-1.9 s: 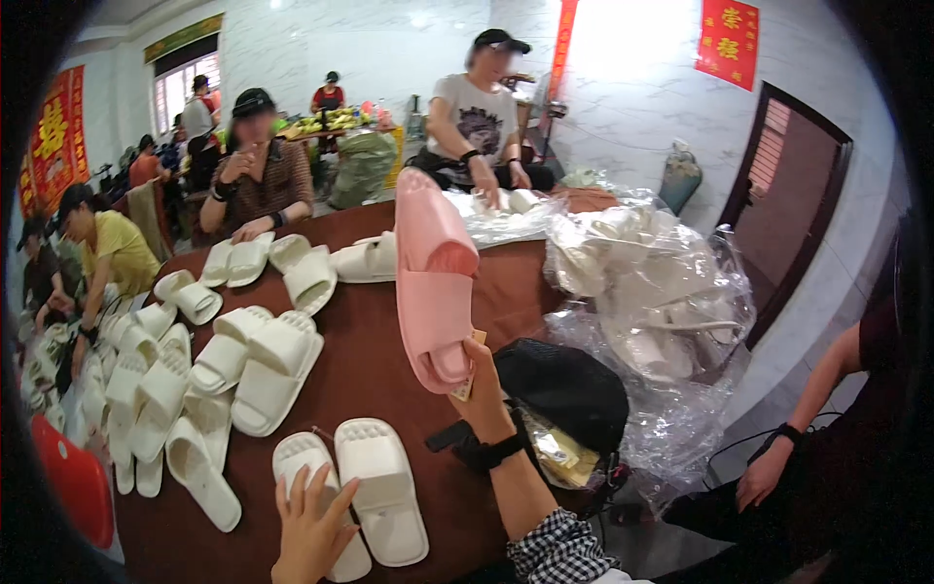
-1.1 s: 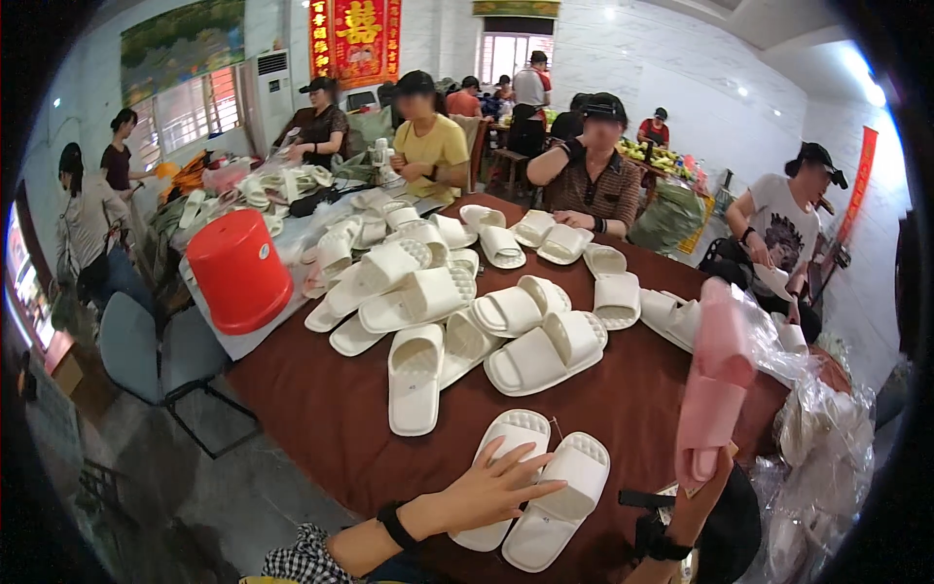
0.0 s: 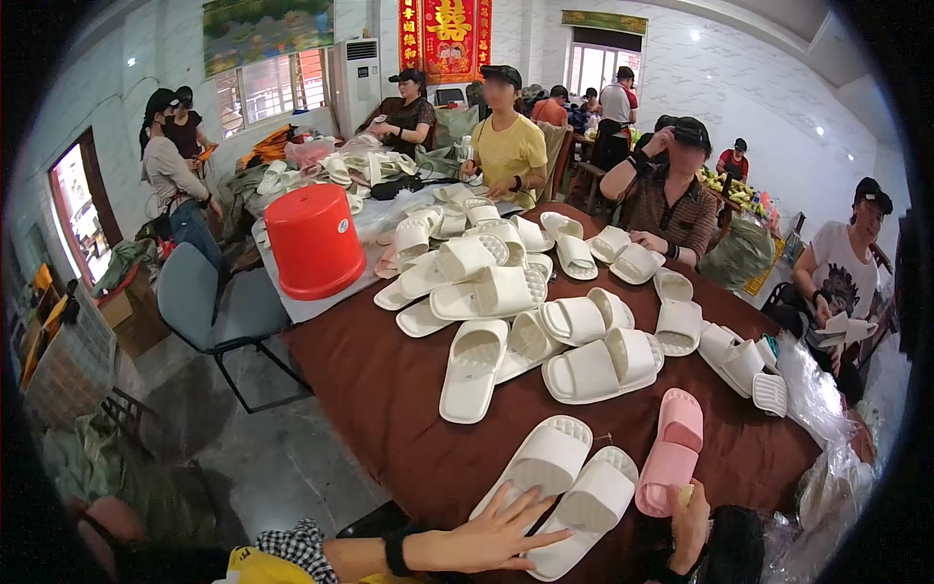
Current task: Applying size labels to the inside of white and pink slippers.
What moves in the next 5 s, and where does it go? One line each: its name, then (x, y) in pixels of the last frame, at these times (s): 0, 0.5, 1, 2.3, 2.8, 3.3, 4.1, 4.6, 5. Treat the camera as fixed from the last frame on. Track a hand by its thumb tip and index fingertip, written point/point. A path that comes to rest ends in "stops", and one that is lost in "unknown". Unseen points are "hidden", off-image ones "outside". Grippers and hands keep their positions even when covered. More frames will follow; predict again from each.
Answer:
pink slipper (left foot): (667, 467) (668, 469) (664, 471) (663, 469) (663, 470) (661, 470) (640, 453) (627, 449) (603, 454)
pink slipper (right foot): (676, 437) (677, 438) (675, 441) (676, 440) (676, 440) (675, 440) (670, 440) (670, 438) (656, 457)
yellow strip of size stickers: (684, 495) (686, 497) (680, 498) (679, 495) (678, 496) (677, 497) (650, 475) (625, 436) (619, 434)
pair of white slippers: (560, 493) (565, 488) (567, 491) (512, 311) (477, 293) (480, 290) (496, 286) stops
left hand: (534, 567)/(574, 529) (549, 550)/(582, 505) (552, 530)/(579, 490) (479, 338)/(484, 328) (499, 321)/(488, 297) (489, 309)/(484, 296) (489, 332)/(498, 309) (600, 490)/(643, 457) (590, 488)/(630, 441)
right hand: (674, 489)/(689, 483) (673, 493)/(691, 485) (669, 490)/(685, 484) (666, 488)/(684, 481) (666, 490)/(684, 483) (663, 491)/(682, 483) (645, 475)/(659, 478) (619, 440)/(644, 431) (614, 446)/(625, 444)

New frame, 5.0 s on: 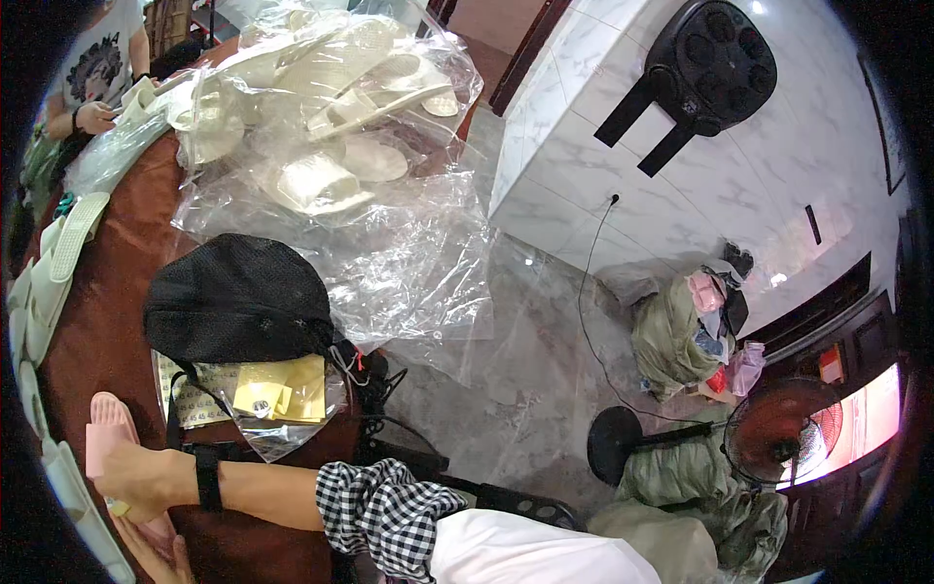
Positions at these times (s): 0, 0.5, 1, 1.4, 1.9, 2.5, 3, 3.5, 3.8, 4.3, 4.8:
pink slipper (left foot): (143, 511) (154, 516) (141, 515) (158, 545) (153, 547) (152, 557) (155, 567) stops
pink slipper (right foot): (117, 456) (124, 455) (110, 469) (134, 465) (143, 468) (145, 511) (141, 520) stops
yellow strip of size stickers: (118, 507) (123, 477) (131, 443) (135, 396) (148, 405) (144, 442) (147, 407) (138, 438) (142, 451) (133, 465) (154, 526)
left hand: (175, 534)/(116, 504) (180, 542)/(123, 504) (191, 542)/(139, 505) (156, 555)/(147, 540) (143, 556)/(124, 536) (140, 547)/(126, 533) (153, 537)/(114, 512) (196, 542)/(141, 506) (202, 548)/(143, 509) (176, 531)/(125, 499) (168, 540)/(138, 528)
right hand: (130, 509)/(124, 492) (123, 473)/(125, 458) (143, 474)/(105, 408) (139, 396)/(109, 381) (158, 412)/(123, 387) (155, 453)/(114, 433) (154, 424)/(136, 405) (140, 449)/(119, 432) (152, 457)/(122, 447) (145, 486)/(95, 451) (175, 532)/(99, 493)

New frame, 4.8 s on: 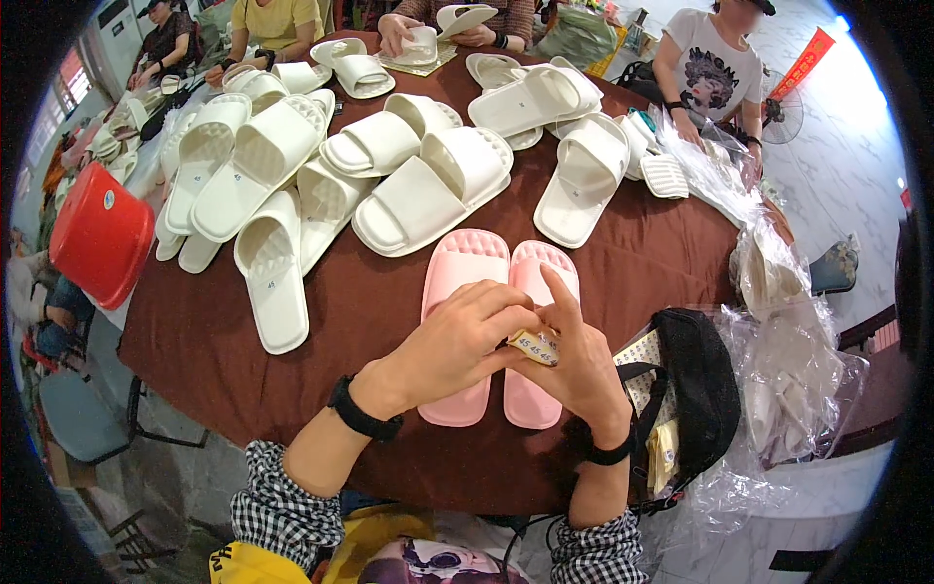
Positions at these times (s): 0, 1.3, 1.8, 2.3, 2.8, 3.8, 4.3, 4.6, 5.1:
yellow strip of size stickers: (534, 346) (520, 318) (527, 319) (502, 244) (512, 247) (517, 251) (516, 251) (516, 254) (508, 262)
left hand: (520, 360)/(534, 328) (507, 328)/(519, 306) (507, 328)/(522, 309) (467, 262)/(464, 235) (482, 260)/(484, 233) (490, 262)/(489, 236) (489, 262)/(489, 235) (483, 266)/(487, 242) (481, 272)/(477, 246)
right hand: (512, 359)/(546, 267) (532, 328)/(541, 315) (538, 323)/(546, 312) (505, 349)/(510, 344) (478, 353)/(481, 347) (490, 374)/(480, 360) (494, 381)/(475, 361) (492, 382)/(470, 357) (484, 392)/(468, 368)

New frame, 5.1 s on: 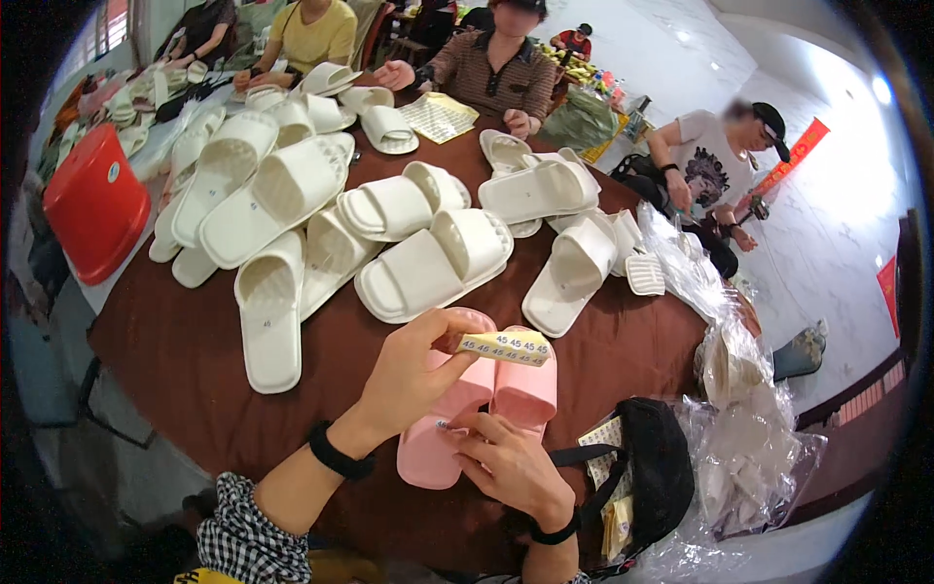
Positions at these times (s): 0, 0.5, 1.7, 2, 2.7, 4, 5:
pink slipper (left foot): (444, 409) (444, 409) (448, 399) (446, 413) (466, 413) (466, 405) (437, 393)
pink slipper (right foot): (522, 401) (522, 401) (519, 413) (506, 434) (541, 415) (522, 406) (490, 408)
yellow strip of size stickers: (505, 347) (508, 400) (548, 406) (545, 414) (607, 408) (573, 406) (539, 412)
left hand: (478, 353)/(479, 329) (491, 410)/(501, 386) (460, 397)/(474, 351) (458, 406)/(479, 365) (466, 405)/(445, 353) (442, 446)/(470, 363) (435, 449)/(471, 363)
right hand: (461, 459)/(448, 436) (498, 420)/(526, 381) (526, 400)/(553, 360) (516, 421)/(545, 386) (576, 402)/(608, 383) (556, 395)/(568, 396) (518, 404)/(532, 403)

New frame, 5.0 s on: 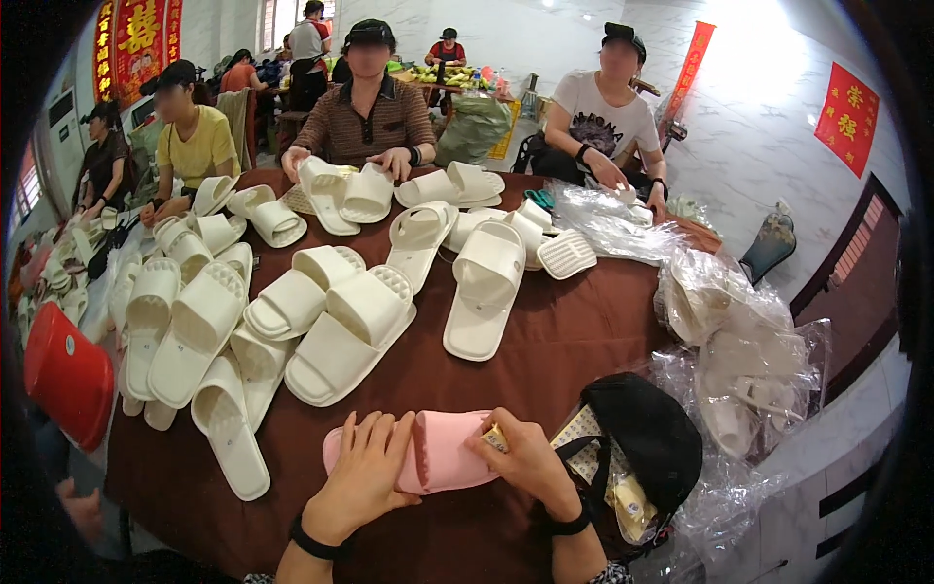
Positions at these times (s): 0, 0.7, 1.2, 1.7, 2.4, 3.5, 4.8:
pink slipper (left foot): (391, 454) (391, 462) (397, 531) (376, 521) (375, 531) (285, 470) (225, 414)
pink slipper (right foot): (445, 450) (437, 472) (404, 482) (397, 472) (401, 492) (295, 410) (256, 367)
yellow strip of size stickers: (495, 437) (487, 451) (479, 449) (481, 442) (474, 444) (474, 434) (463, 441)
pair of white slippers: (482, 285) (482, 285) (482, 285) (482, 285) (482, 285) (482, 285) (464, 304)
left hand: (416, 501)/(411, 417) (443, 484)/(418, 402) (462, 541)/(461, 543) (449, 515)/(458, 501) (415, 533)/(423, 497) (276, 457)/(214, 386) (412, 360)/(431, 324)
right hand: (469, 437)/(486, 430) (461, 460)/(472, 452) (455, 458)/(450, 426) (457, 448)/(454, 420) (455, 450)/(452, 417) (458, 442)/(473, 413) (449, 449)/(465, 420)

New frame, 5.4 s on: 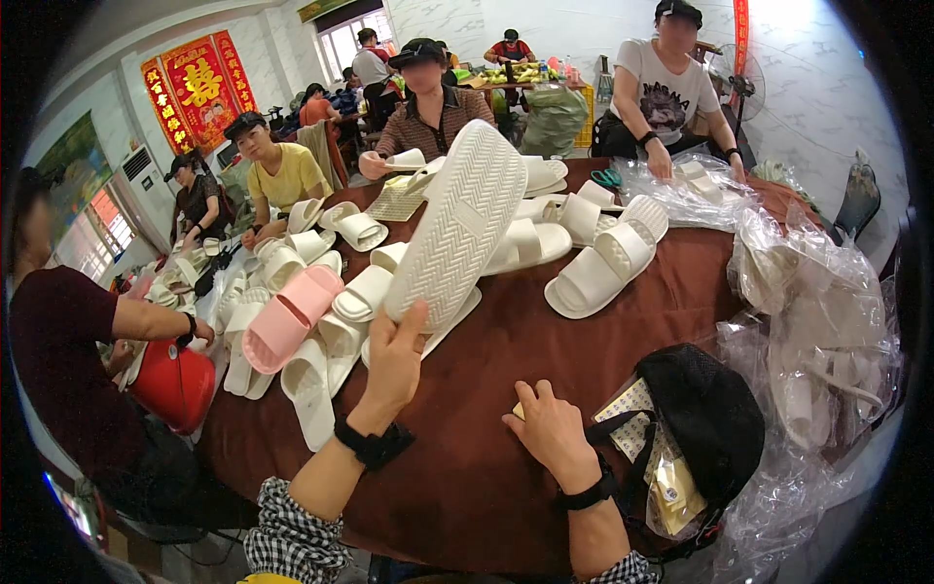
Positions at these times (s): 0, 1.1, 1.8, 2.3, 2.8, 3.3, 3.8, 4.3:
yellow strip of size stickers: (520, 410) (598, 385) (576, 378) (526, 405) (543, 395) (549, 399) (553, 381) (551, 410)
pair of white slippers: (455, 234) (471, 422) (486, 444) (483, 433) (503, 433) (504, 439) (473, 431) (450, 427)
nested pair of white slippers: (423, 324) (423, 324) (429, 333) (419, 310) (386, 294) stops
left hand: (423, 305)/(426, 282) (462, 516)/(491, 493) (430, 378)/(439, 325) (442, 328)/(428, 281) (409, 310)/(391, 262) (490, 410)/(514, 369) (422, 396)/(449, 369) (408, 393)/(424, 361)
right hand: (505, 419)/(522, 389) (630, 341)/(601, 330) (561, 359)/(574, 341) (505, 399)/(514, 377) (526, 398)/(540, 373) (533, 401)/(556, 395) (535, 373)/(550, 359) (525, 430)/(533, 385)

